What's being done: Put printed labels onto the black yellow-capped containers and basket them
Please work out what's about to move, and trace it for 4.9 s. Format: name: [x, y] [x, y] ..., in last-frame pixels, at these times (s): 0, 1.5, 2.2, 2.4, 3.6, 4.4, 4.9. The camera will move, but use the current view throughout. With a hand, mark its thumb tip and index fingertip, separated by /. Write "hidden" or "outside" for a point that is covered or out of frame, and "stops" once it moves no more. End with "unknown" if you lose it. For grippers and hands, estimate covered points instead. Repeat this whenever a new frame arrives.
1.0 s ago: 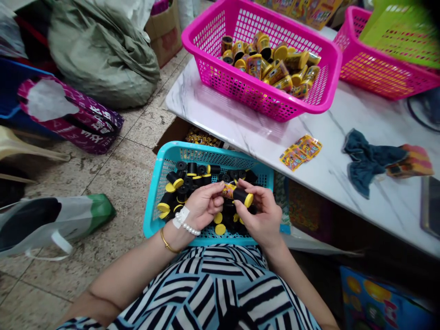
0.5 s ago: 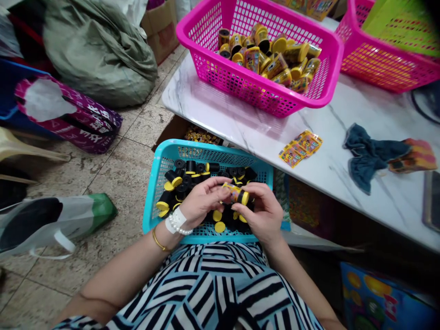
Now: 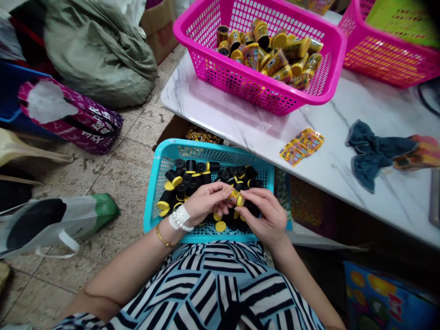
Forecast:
black container with yellow cap: [236, 197] [230, 196] [289, 97] hidden hidden hidden hidden
yellow printed sleeve label: [232, 194] [228, 193] [287, 93] hidden hidden hidden hidden
yellow printed sleeve label: [290, 155] [290, 155] [290, 155] [290, 155] [232, 197] [221, 195] [214, 196]
left hand: [237, 191]/[239, 191] [237, 191]/[233, 200] [228, 181]/[231, 181] [223, 188]/[226, 192] [227, 200]/[235, 188] [220, 199]/[216, 201] [210, 193]/[207, 197]
right hand: [240, 206]/[241, 193] [237, 200]/[237, 197] [284, 121]/[293, 92] [352, 85]/[365, 54] [234, 203]/[237, 189] [227, 200]/[227, 199] [230, 191]/[228, 199]

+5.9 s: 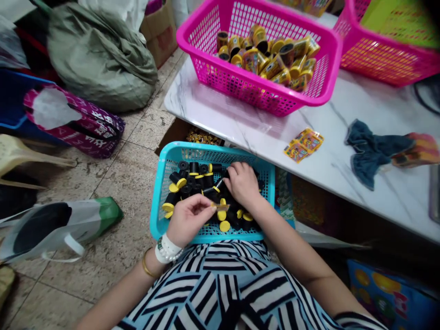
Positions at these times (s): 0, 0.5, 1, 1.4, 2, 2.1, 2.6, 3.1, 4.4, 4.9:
black container with yellow cap: hidden [233, 199] [248, 194] [254, 183] [243, 192] [240, 194] [244, 198] [231, 201] [232, 196] [238, 187]
yellow printed sleeve label: [222, 208] [211, 199] [221, 190] [226, 184] [228, 188] [226, 190] [227, 193] [215, 192] [226, 194] [234, 186]
left hand: [219, 210]/[215, 211] [210, 198]/[205, 199] [226, 189]/[221, 191] [228, 182]/[222, 184] [226, 184]/[223, 186] [226, 186]/[223, 187] [225, 191]/[223, 188] [227, 201]/[226, 193] [236, 196]/[238, 193] [239, 196]/[240, 181]
right hand: [226, 180]/[226, 173] [234, 196]/[227, 183] [246, 200]/[243, 183] [250, 190]/[249, 176] [239, 198]/[237, 185] [238, 201]/[236, 188] [237, 202]/[240, 191] [235, 210]/[232, 188] [236, 207]/[238, 196] [242, 196]/[243, 190]

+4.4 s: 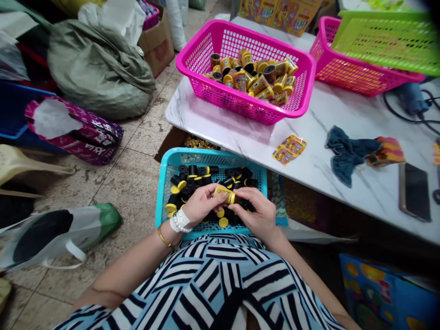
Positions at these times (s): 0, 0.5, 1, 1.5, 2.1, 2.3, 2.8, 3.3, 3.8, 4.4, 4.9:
black container with yellow cap: [228, 196] [233, 188] [229, 203] [234, 177] [240, 180] [236, 182] [234, 190] [246, 167] hidden hidden hidden
yellow printed sleeve label: [223, 194] [229, 187] [227, 201] [230, 172] [237, 175] [232, 177] [231, 184] [243, 164] hidden hidden hidden
yellow printed sleeve label: [282, 156] [282, 156] [282, 156] [282, 156] [282, 156] [282, 156] [282, 156] [282, 156] [282, 152] [251, 176] [233, 194]
left hand: [231, 196]/[233, 194] [233, 196]/[235, 183] [230, 186]/[223, 198] [241, 162]/[237, 173] [246, 176]/[243, 182] [240, 178]/[237, 186] [237, 184]/[236, 192] [233, 177]/[236, 190] [215, 192]/[218, 198] [244, 185]/[240, 184] [226, 197]/[225, 199]
right hand: [231, 206]/[233, 196] [236, 195]/[237, 190] [229, 197]/[228, 196] unknown

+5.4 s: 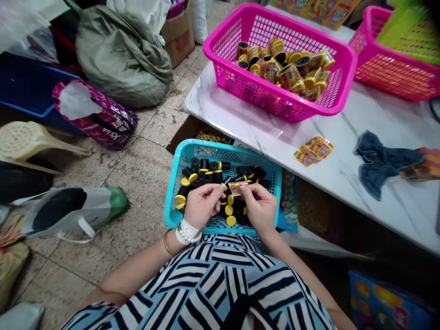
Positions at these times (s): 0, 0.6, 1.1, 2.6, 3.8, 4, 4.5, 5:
black container with yellow cap: hidden hidden hidden [236, 195] [244, 186] [252, 186] [241, 188] [250, 185]
yellow printed sleeve label: [237, 187] [225, 185] [224, 184] [220, 187] [231, 185] [237, 184] [235, 187] [245, 183]
left hand: [225, 188]/[228, 193] [218, 186]/[217, 187] [217, 187]/[216, 188] [221, 185]/[221, 185] [232, 182]/[232, 185] [230, 183]/[230, 179] [251, 195]/[248, 189] [251, 189]/[249, 182]
right hand: [242, 187]/[240, 193] [229, 188]/[227, 190] [228, 188]/[227, 190] [230, 200]/[231, 192] [243, 192]/[250, 182] [247, 193]/[256, 182] [247, 198]/[247, 187] [252, 193]/[256, 185]

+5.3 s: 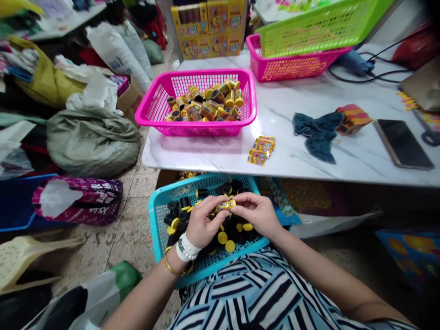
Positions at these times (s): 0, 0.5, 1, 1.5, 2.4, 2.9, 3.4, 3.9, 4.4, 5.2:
black container with yellow cap: [228, 205] [284, 84] [291, 90] [289, 93] [265, 59] hidden hidden hidden hidden hidden
yellow printed sleeve label: [224, 206] [277, 85] [287, 88] [285, 90] [263, 54] hidden hidden hidden hidden hidden
yellow printed sleeve label: [257, 158] [257, 158] [257, 158] [257, 158] [257, 158] [257, 158] [258, 157] [239, 187] [226, 220] [209, 228]
left hand: [229, 213]/[231, 203] [284, 51]/[277, 85] [287, 73]/[289, 99] [286, 74]/[291, 101] [280, 56]/[263, 67] [257, 160]/[248, 157] [252, 153]/[245, 153] [234, 185]/[238, 180] [209, 224]/[203, 212] [208, 230]/[209, 236]
right hand: [231, 211]/[233, 204] [294, 82]/[285, 75] [301, 86]/[295, 79] [297, 89]/[293, 87] [304, 86]/[295, 101] [281, 94]/[279, 110] [275, 101]/[274, 113] [275, 134]/[269, 143] [225, 212]/[232, 222] [212, 232]/[213, 232]

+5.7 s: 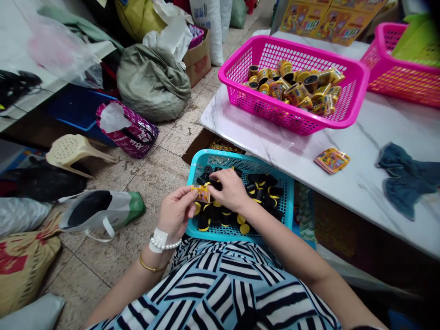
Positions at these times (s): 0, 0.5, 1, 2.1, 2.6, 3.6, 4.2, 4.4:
black container with yellow cap: [216, 185] [237, 186] [239, 188] [240, 188] [250, 199] [255, 204] [256, 202] [253, 202]
yellow printed sleeve label: [203, 193] [212, 185] [227, 184] [235, 186] [247, 196] [257, 200] [255, 196] [251, 194]
left hand: [202, 191]/[198, 193] [211, 182]/[209, 187] [227, 182]/[226, 186] [247, 188]/[245, 186] [253, 199]/[255, 194] [256, 193]/[253, 195] [259, 194]/[252, 203] [258, 193]/[251, 206]
right hand: [209, 187]/[211, 183] [242, 188]/[242, 181] [246, 194]/[242, 185] [244, 196]/[243, 184] [253, 207]/[256, 195] [260, 209]/[257, 200] [260, 205]/[261, 200] [256, 205]/[258, 203]

